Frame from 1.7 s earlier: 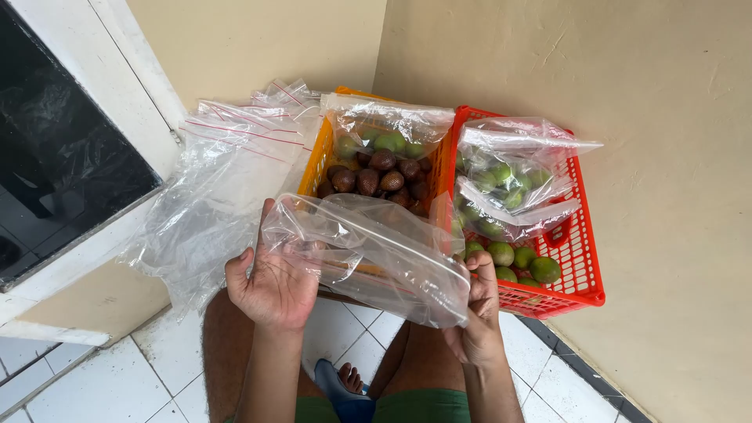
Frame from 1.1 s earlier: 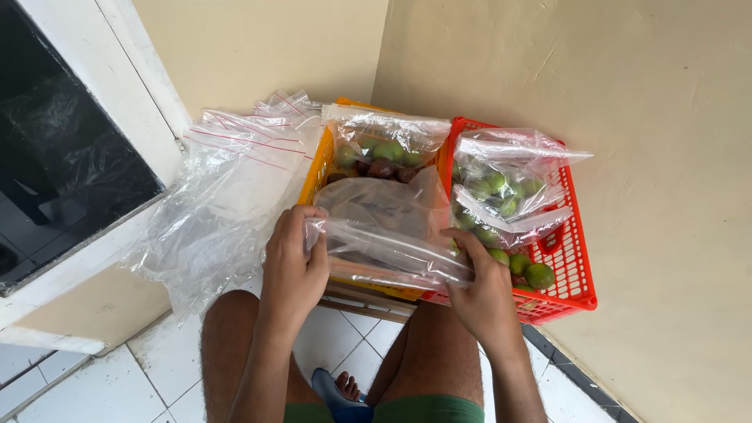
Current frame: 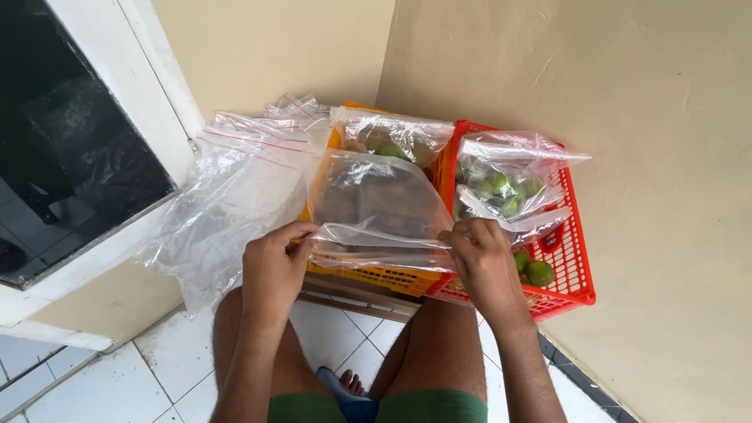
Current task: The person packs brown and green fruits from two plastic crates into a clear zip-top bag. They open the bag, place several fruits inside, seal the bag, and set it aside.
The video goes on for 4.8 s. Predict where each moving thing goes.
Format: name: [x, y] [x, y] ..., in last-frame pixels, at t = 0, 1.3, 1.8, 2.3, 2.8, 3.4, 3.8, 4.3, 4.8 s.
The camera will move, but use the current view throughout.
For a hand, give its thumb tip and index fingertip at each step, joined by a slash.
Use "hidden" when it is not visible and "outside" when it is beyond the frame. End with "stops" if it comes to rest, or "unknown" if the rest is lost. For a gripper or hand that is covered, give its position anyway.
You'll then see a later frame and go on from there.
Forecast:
clear zip-top bag: [378, 217] [379, 243] [388, 208] [381, 231] [387, 231] [387, 244] [395, 246] [382, 256] [388, 253]
left hand: [313, 241]/[318, 231] [292, 217]/[303, 211] [303, 229]/[314, 224] [271, 229]/[298, 217] [323, 233]/[333, 237] [335, 269]/[340, 259] [340, 283]/[326, 258] [308, 267]/[320, 254] [294, 256]/[308, 239]
right hand: [448, 245]/[441, 242] [458, 264]/[443, 253] [464, 237]/[452, 233] [459, 245]/[440, 243] [445, 247]/[447, 218] [444, 274]/[438, 270] [462, 267]/[453, 258] [469, 266]/[457, 267] [469, 265]/[455, 280]

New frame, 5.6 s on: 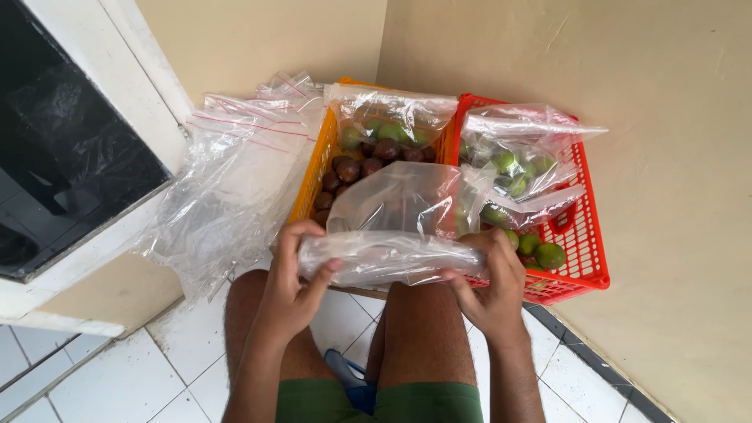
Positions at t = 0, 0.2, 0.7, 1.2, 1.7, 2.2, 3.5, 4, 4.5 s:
clear zip-top bag: [394, 233] [387, 239] [409, 233] [403, 246] [406, 243] [364, 227] [434, 225] [397, 233] [394, 224]
left hand: [336, 263]/[319, 234] [288, 250]/[321, 261] [324, 248]/[333, 233] [305, 240]/[318, 240] [329, 276]/[314, 269] [287, 239]/[266, 234] [402, 265]/[416, 248] [340, 224]/[359, 246] [314, 222]/[327, 207]
right hand: [444, 268]/[459, 244] [448, 253]/[446, 244] [497, 259]/[488, 248] [477, 271]/[492, 264] [470, 259]/[491, 261] [463, 254]/[468, 243] [442, 253]/[462, 254] [444, 261]/[430, 253] [461, 239]/[465, 220]

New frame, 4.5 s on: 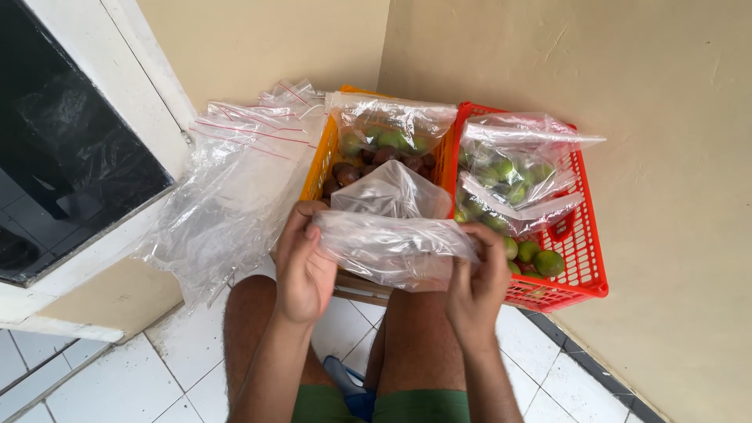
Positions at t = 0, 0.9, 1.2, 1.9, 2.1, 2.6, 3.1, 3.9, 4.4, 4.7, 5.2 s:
clear zip-top bag: [394, 229] [375, 238] [383, 254] [387, 226] [396, 222] [381, 222] [366, 219] [377, 201] [374, 189] [373, 201] [372, 200]
left hand: [315, 226]/[327, 211] [305, 238]/[325, 219] [306, 230]/[320, 219] [336, 242]/[331, 221] [387, 268]/[366, 232] [319, 245]/[310, 207] [306, 212]/[320, 209] [339, 205]/[351, 195] [331, 183]/[310, 162] [317, 190]/[324, 187] [328, 180]/[334, 197]
right hand: [460, 244]/[464, 226] [447, 251]/[438, 242] [460, 267]/[456, 254] [419, 258]/[438, 249] [407, 247]/[410, 255] [445, 254]/[459, 228] [429, 224]/[415, 201] [415, 214]/[396, 194] [409, 195]/[396, 184] [417, 199]/[411, 186] [415, 211]/[410, 180]

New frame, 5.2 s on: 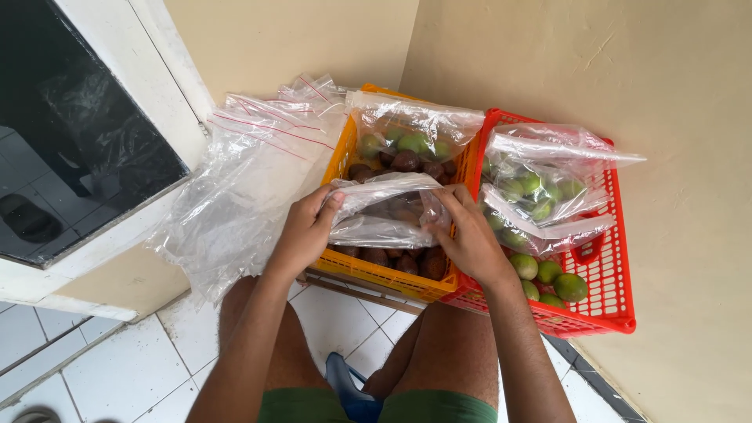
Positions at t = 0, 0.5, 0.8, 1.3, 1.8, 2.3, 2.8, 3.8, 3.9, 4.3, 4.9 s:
clear zip-top bag: [385, 211] [370, 206] [380, 190] [412, 179] [404, 194] [391, 223] [385, 220] [382, 214] [380, 216] [390, 221] [396, 226]
left hand: [340, 189]/[345, 206] [298, 167]/[318, 181] [304, 172]/[320, 167] [326, 197]/[337, 208] [323, 193]/[338, 204] [361, 202]/[343, 188] [335, 219]/[360, 191] [354, 228]/[348, 176] [352, 228]/[346, 176] [348, 232]/[361, 199] [359, 220]/[372, 189]
right hand: [430, 226]/[427, 193] [416, 234]/[414, 178] [450, 194]/[457, 175] [434, 203]/[435, 188] [444, 208]/[428, 202] [448, 214]/[428, 214] [437, 237]/[427, 233] [411, 244]/[423, 202] [411, 252]/[417, 210] [441, 226]/[435, 217] [552, 243]/[543, 231]

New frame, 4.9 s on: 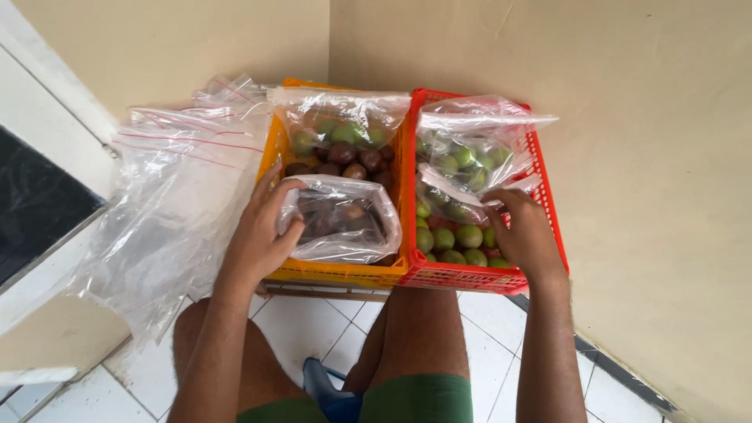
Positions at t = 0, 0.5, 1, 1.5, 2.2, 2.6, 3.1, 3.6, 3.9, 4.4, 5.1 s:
clear zip-top bag: [338, 220] [343, 221] [337, 218] [331, 214] [315, 215] [329, 215] [332, 215] [329, 217] [331, 218] [332, 219] [316, 220]
round green fruit: hidden hidden [495, 183] [303, 206] hidden hidden [288, 221] stops
round green fruit: [475, 257] [475, 257] [475, 257] [475, 257] [475, 257] [475, 257] [475, 257] [475, 257] [479, 256] [498, 224] [319, 208]
left hand: [299, 221]/[307, 187] [286, 225]/[311, 186] [282, 226]/[304, 180] [282, 221]/[295, 173] [279, 222]/[291, 168] [283, 228]/[298, 179] [287, 237]/[308, 194] [281, 243]/[305, 202] [284, 241]/[308, 200] [286, 236]/[308, 191] [279, 221]/[291, 168]
right hand: [489, 210]/[480, 200] [495, 244]/[492, 222] [499, 185]/[493, 158] [304, 226]/[304, 193] [316, 213]/[307, 200] [494, 213]/[494, 202] [494, 221]/[493, 220] [486, 238]/[483, 232] [474, 267]/[482, 248] [481, 240]/[500, 215] [320, 225]/[311, 182]

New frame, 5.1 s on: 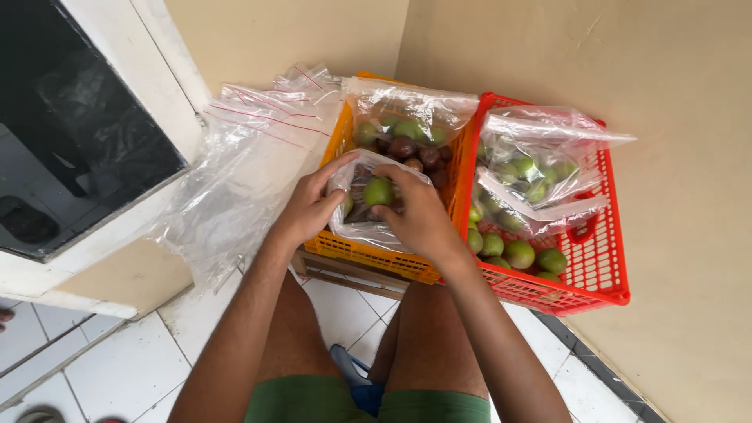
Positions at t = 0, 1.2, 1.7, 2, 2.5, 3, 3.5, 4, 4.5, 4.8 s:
round green fruit: [378, 193] [361, 191] [359, 193] [356, 194] [357, 198] [356, 194] [362, 188] stops
left hand: [341, 199]/[359, 151] [332, 199]/[345, 151] [332, 197]/[344, 146] [333, 196]/[342, 146] [328, 196]/[336, 144] [323, 194]/[331, 142] [331, 196]/[344, 142] [334, 203]/[352, 154] [341, 204]/[361, 153] [339, 202]/[358, 150]
right hand: [377, 208]/[375, 167] [357, 207]/[358, 168] [350, 203]/[359, 176] [354, 208]/[355, 175] [355, 213]/[357, 180] [358, 201]/[352, 171] [575, 215]/[569, 203] [527, 256]/[528, 239] [480, 223]/[473, 212] [483, 225]/[471, 203]

